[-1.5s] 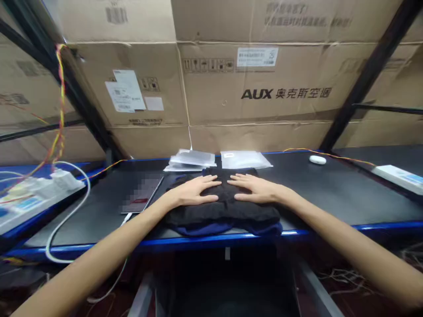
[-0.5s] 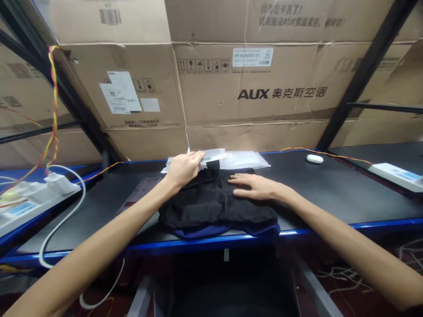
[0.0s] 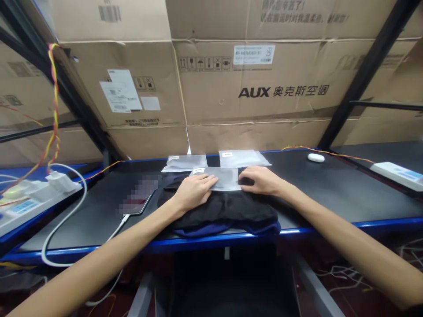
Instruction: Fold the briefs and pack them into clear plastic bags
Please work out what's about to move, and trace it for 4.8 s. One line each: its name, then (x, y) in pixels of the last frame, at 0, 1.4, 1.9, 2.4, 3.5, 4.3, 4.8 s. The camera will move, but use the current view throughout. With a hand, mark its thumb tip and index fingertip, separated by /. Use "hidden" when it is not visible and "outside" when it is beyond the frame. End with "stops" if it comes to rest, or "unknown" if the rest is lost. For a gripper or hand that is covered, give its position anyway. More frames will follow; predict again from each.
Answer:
clear plastic bag with white label: (221, 179) (223, 176) (221, 177) (223, 178) (215, 175) stops
left hand: (208, 189)/(217, 180) (218, 187)/(223, 185) (192, 187)/(198, 183) (195, 188)/(199, 188) (189, 181)/(194, 185) (210, 196)/(223, 193) (215, 185)/(218, 174)
right hand: (241, 187)/(238, 182) (245, 181)/(240, 184) (250, 179)/(245, 182) (256, 177)/(245, 180) (234, 183)/(238, 186) (242, 179)/(244, 182) (239, 185)/(241, 187)

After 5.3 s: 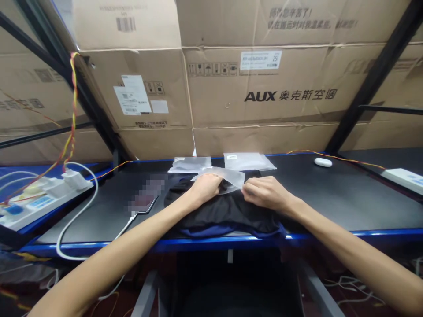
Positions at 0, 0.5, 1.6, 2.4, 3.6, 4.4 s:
clear plastic bag with white label: (223, 176) (224, 176) (244, 160) stops
black briefs: (223, 185) (227, 196) (226, 198) (238, 193) (247, 177) (247, 181)
left hand: (217, 185)/(225, 182) (201, 210)/(229, 205) (203, 209)/(229, 194) (230, 195)/(237, 187) (242, 184)/(244, 175) (240, 186)/(244, 180)
right hand: (245, 188)/(249, 193) (252, 184)/(254, 187) (262, 165)/(257, 164) (258, 186)/(250, 181) stops

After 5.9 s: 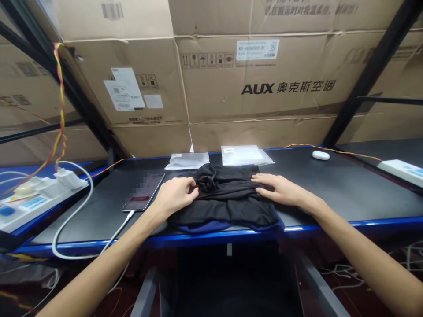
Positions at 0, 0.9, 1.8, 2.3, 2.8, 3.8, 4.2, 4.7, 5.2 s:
black briefs: (218, 186) (212, 182) (219, 185) (221, 183) (223, 195) (221, 192) (224, 187) (224, 191) (223, 193)
left hand: (195, 189)/(193, 190) (181, 164)/(178, 167) (190, 187)/(194, 182) (186, 188)/(185, 187) (188, 212)/(185, 220) (203, 176)/(206, 176) (205, 163)/(208, 162) (213, 170)/(213, 166) (215, 197)/(220, 177)
right hand: (257, 190)/(249, 181) (257, 190)/(249, 181) (259, 190)/(252, 186) (268, 185)/(263, 185) (270, 219)/(266, 225) (255, 173)/(252, 174) (253, 161)/(250, 162) (250, 165)/(251, 166) (235, 203)/(225, 181)

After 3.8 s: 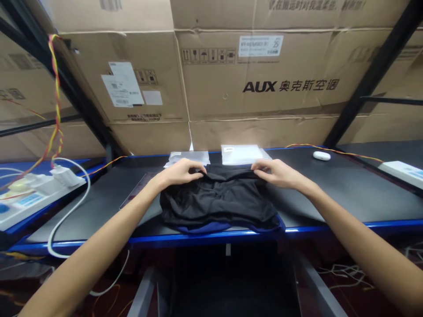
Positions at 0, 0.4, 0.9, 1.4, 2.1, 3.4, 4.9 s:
black briefs: (221, 192) (224, 187) (224, 191) (223, 193) (212, 200) stops
clear plastic bag with white label: (188, 157) (188, 157) (188, 157) (188, 157) (188, 157) (198, 162) (219, 173)
left hand: (203, 176)/(206, 175) (205, 162)/(208, 161) (212, 170)/(213, 165) (215, 197)/(220, 177) (215, 191)/(219, 175) (214, 164)/(223, 154) (198, 182)/(200, 184)
right hand: (255, 173)/(252, 174) (253, 161)/(250, 161) (250, 165)/(252, 165) (235, 203)/(225, 180) unknown

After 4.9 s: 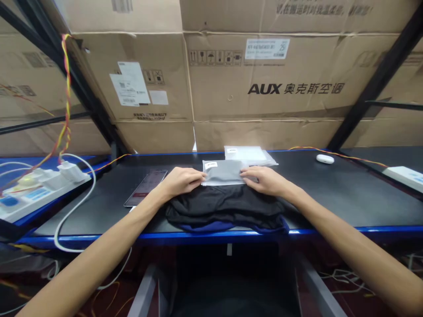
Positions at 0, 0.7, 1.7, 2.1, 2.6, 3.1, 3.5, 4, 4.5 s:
clear plastic bag with white label: (225, 173) (225, 171) (220, 167) (219, 168) (218, 166) (225, 164) stops
black briefs: hidden hidden hidden hidden (223, 173) (224, 174) (226, 173) (229, 183) (229, 189)
left hand: (201, 181)/(203, 183) (200, 180)/(201, 181) (192, 170)/(196, 173) (190, 169)/(194, 172) (214, 185)/(222, 178) (222, 178)/(229, 166) (221, 172)/(228, 166) (204, 186)/(225, 184) (201, 198)/(225, 195)
right hand: (246, 180)/(239, 178) (206, 187)/(212, 187) (248, 173)/(252, 179) (249, 175)/(252, 180) (246, 176)/(249, 181) (242, 181)/(246, 185) (245, 179)/(246, 183) (251, 175)/(251, 179) (247, 180)/(237, 176)

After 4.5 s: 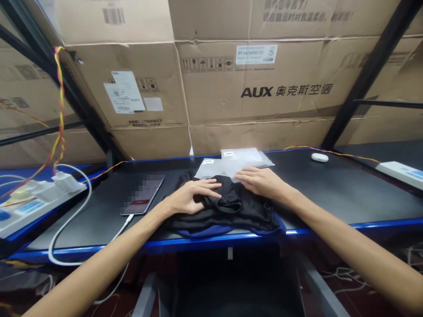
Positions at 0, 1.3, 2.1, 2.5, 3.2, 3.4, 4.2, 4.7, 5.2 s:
clear plastic bag with white label: (223, 168) (240, 157) stops
black briefs: (226, 192) (228, 191) (240, 186) (235, 187) (246, 178) (248, 184) (241, 180) (223, 186) (229, 187)
left hand: (199, 203)/(223, 198) (196, 199)/(224, 187) (232, 193)/(237, 182) (211, 191)/(232, 183) (240, 182)/(240, 175) (247, 196)/(248, 186) (237, 178)/(235, 176) (204, 193)/(208, 193) (230, 197)/(224, 189)
right hand: (244, 182)/(235, 179) (252, 171)/(245, 168) (253, 187)/(244, 184) (260, 191)/(249, 182) (262, 184)/(254, 178) (263, 179)/(254, 175) (257, 193)/(246, 176) (257, 194)/(246, 183) (257, 193)/(247, 183)

